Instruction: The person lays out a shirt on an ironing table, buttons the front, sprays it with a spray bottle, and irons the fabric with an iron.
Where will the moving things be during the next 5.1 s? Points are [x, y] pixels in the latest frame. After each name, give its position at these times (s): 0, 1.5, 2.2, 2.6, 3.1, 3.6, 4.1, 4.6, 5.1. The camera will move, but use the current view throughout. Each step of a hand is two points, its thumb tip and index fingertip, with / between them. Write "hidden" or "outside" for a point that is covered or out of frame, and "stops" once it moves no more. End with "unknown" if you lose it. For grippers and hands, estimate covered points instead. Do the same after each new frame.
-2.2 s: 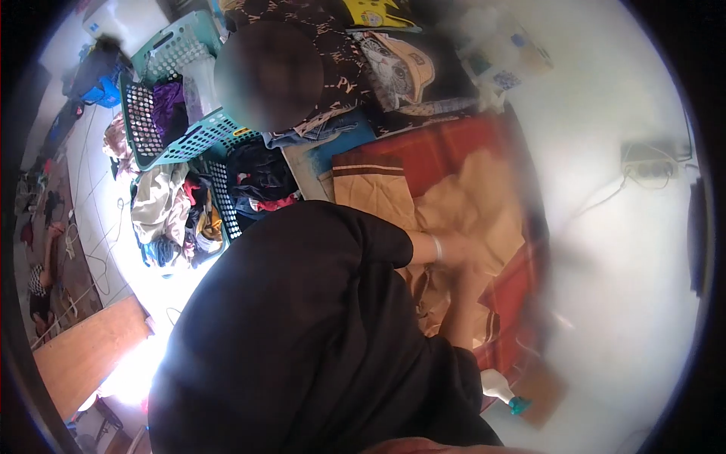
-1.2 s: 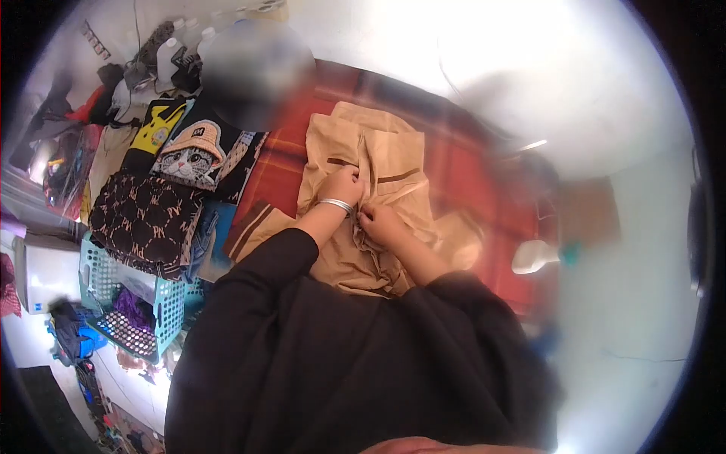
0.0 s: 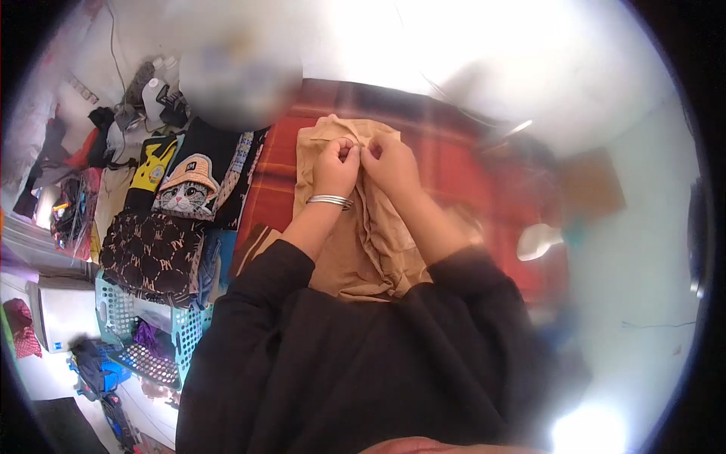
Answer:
tan shirt with brown stripes: [361, 213] [357, 226] [357, 228] [355, 228] [373, 213] [374, 214] [367, 215] [369, 239] [437, 282]
left hand: [355, 144]/[351, 143] [354, 186]/[354, 188] [356, 195]/[355, 195] [358, 187]/[360, 180] [359, 101]/[356, 102] [377, 152]/[376, 131] [369, 174]/[364, 144] [359, 314]/[372, 302] [276, 265]/[273, 249]
right hand: [366, 146]/[375, 149] [359, 197]/[362, 187] [366, 199]/[367, 198] [370, 193]/[369, 193] [417, 254]/[429, 226] [391, 271]/[382, 251] [415, 275]/[407, 254] [443, 273]/[437, 261] [540, 271]/[549, 254]

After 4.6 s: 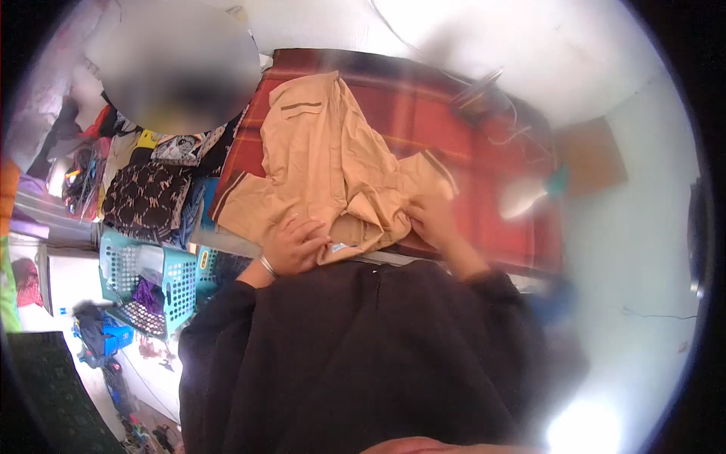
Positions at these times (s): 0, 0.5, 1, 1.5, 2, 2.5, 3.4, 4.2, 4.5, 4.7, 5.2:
tan shirt with brown stripes: [329, 176] [359, 188] [545, 298] [405, 95] [346, 151] [363, 172] [369, 192] [376, 183] [373, 174] [371, 187] [376, 188]
left hand: [314, 248]/[326, 235] [216, 170]/[220, 162] [354, 403]/[384, 334] [281, 194]/[288, 182] [275, 216]/[275, 215] [272, 237]/[268, 236] [267, 151]/[288, 149] [311, 135]/[317, 139] [287, 115]/[291, 115] [266, 156]/[258, 165] [293, 115]/[282, 123]
right hand: [411, 218]/[405, 206] [495, 193]/[503, 173] unknown

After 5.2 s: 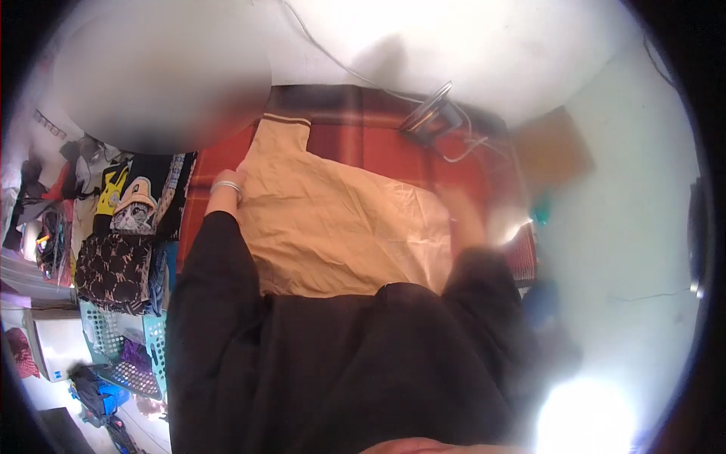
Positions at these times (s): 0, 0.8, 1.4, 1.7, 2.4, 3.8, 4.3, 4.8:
tan shirt with brown stripes: [335, 227] [329, 226] [327, 228] [324, 229] [321, 232] [336, 204] [335, 200] [337, 197]
clothes iron: [433, 117] [433, 117] [433, 117] [433, 117] [433, 117] [434, 115] [471, 117] [468, 116]
left hand: [240, 165]/[231, 173] [244, 169]/[236, 176] [244, 169]/[237, 176] [243, 169]/[237, 175] [243, 169]/[236, 175] [261, 141]/[255, 140] [263, 134]/[256, 133] [265, 130]/[259, 134]
right hand: [436, 182]/[441, 186] [412, 215]/[413, 212] [412, 212]/[413, 220] [387, 253]/[385, 241] [408, 223]/[402, 236] [446, 123]/[464, 114] [482, 119]/[491, 113] [428, 175]/[434, 181]

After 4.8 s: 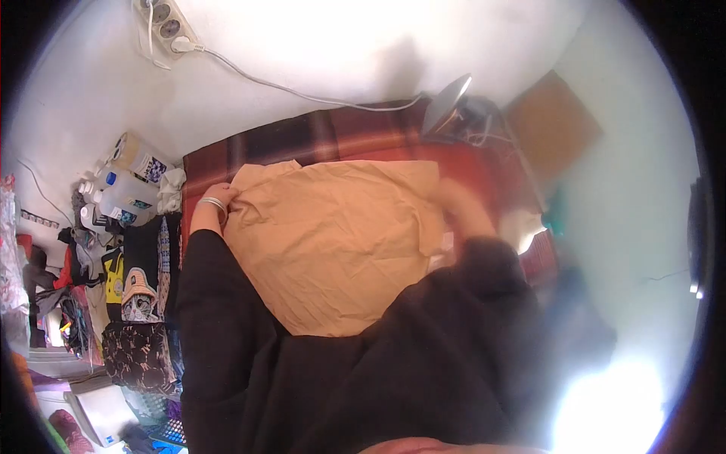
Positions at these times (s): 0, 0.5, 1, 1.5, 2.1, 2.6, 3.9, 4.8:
tan shirt with brown stripes: [331, 241] [331, 212] [327, 218] [325, 228] [323, 244] [326, 232] [333, 228] [331, 217]
left hand: [239, 188]/[236, 191] [240, 175]/[222, 168] [240, 291]/[220, 277] [261, 315]/[259, 315] [218, 276]/[228, 272] [212, 236]/[221, 241] [235, 198]/[227, 201] [229, 172]/[224, 173]
right hand: [423, 192]/[432, 195] [435, 166]/[441, 156] [438, 255]/[446, 246] [454, 256]/[459, 251] [427, 229]/[430, 208] unknown

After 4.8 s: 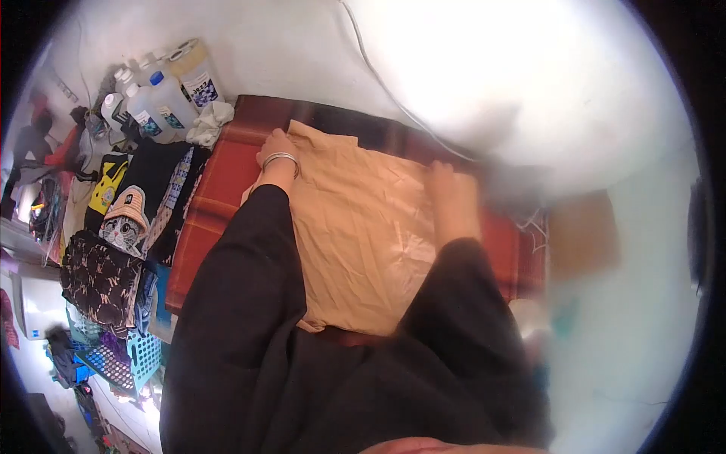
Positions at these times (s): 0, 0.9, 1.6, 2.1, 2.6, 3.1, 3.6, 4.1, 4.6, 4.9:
left hand: [284, 137]/[278, 135] [325, 234]/[321, 203] [318, 313]/[308, 280] [250, 288]/[236, 264] stops
right hand: [436, 170]/[434, 167] [407, 271]/[418, 245] [471, 251]/[475, 250] [427, 246]/[429, 240] [464, 229]/[468, 230] [467, 246]/[471, 247] [443, 256]/[459, 238] [479, 219]/[479, 225] [466, 218]/[470, 216] [479, 228]/[486, 220]

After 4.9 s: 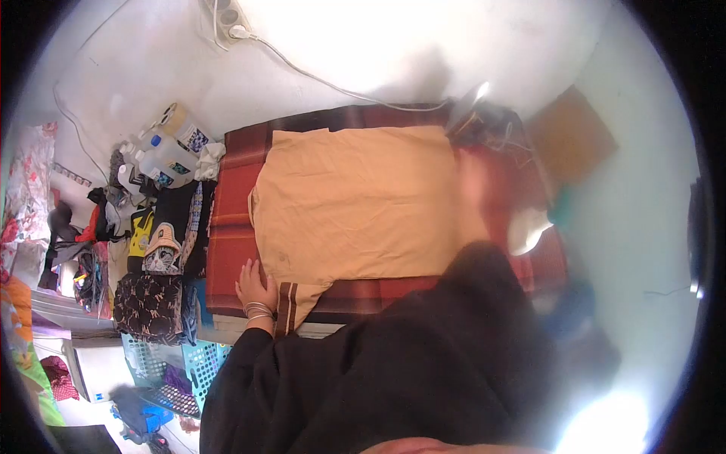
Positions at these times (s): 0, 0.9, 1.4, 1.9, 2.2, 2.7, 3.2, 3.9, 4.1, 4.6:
white spray bottle with green nozzle: [534, 227] [534, 227] [534, 226] [492, 252] [397, 249] [329, 214] [379, 147] [477, 205] [498, 209] [549, 212]
left hand: [269, 275]/[255, 259] [268, 272]/[254, 258] [338, 338]/[340, 329] [282, 300]/[272, 290] [267, 302]/[263, 290] [265, 303]/[260, 292] [270, 301]/[264, 292] [271, 298]/[267, 290] [272, 297]/[268, 290] [264, 277]/[261, 270]
right hand: [453, 162]/[457, 153] [515, 261]/[522, 257] [542, 196]/[551, 184] [459, 239]/[456, 229] [356, 250]/[352, 241] [290, 229]/[296, 216] [334, 122]/[342, 119] [450, 170]/[447, 164] [474, 167]/[475, 161] [564, 174]/[562, 170]

